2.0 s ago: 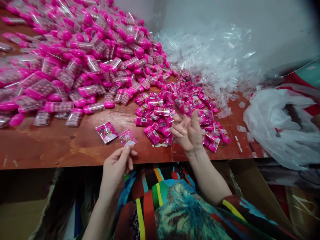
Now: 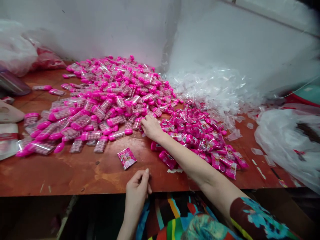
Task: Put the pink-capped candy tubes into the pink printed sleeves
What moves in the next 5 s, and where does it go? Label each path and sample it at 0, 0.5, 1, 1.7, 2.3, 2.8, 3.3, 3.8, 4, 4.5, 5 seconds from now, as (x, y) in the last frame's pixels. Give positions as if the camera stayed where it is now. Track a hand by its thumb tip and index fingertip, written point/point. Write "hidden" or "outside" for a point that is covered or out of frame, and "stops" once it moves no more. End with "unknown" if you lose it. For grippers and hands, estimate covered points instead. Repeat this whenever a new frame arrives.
pink printed sleeve: (142, 129) (141, 140) (140, 155) (158, 175) (146, 162) (133, 160) (128, 164) (145, 164) (153, 164) (157, 168) (160, 165)
pink-capped candy tube: (143, 123) (143, 123) (143, 123) (143, 123) (143, 123) (143, 123) (137, 124) (157, 166) (160, 171) (164, 173) (164, 171)
left hand: (149, 169)/(151, 180) (149, 170)/(151, 180) (139, 159)/(139, 162) (154, 174)/(153, 170) (148, 163)/(147, 172) (132, 165)/(129, 177) (131, 168)/(128, 173) (146, 166)/(145, 173) (152, 166)/(152, 175) (164, 171)/(162, 180) (165, 168)/(164, 179)
right hand: (142, 124)/(141, 124) (142, 129)/(141, 127) (144, 147)/(144, 149) (157, 169)/(157, 169) (147, 161)/(143, 153) (138, 133)/(138, 133) (141, 130)/(140, 118) (155, 177)/(156, 158) (158, 183)/(158, 161) (164, 184)/(160, 161) (165, 182)/(162, 162)

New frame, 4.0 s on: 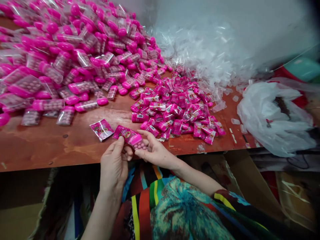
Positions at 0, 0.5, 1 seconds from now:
pink printed sleeve: (125, 135) (129, 138) (132, 136)
left hand: (126, 137)/(127, 146) (141, 141)/(139, 150) (142, 139)/(142, 149)
right hand: (133, 153)/(135, 132) (141, 153)/(138, 133) (143, 151)/(139, 133)

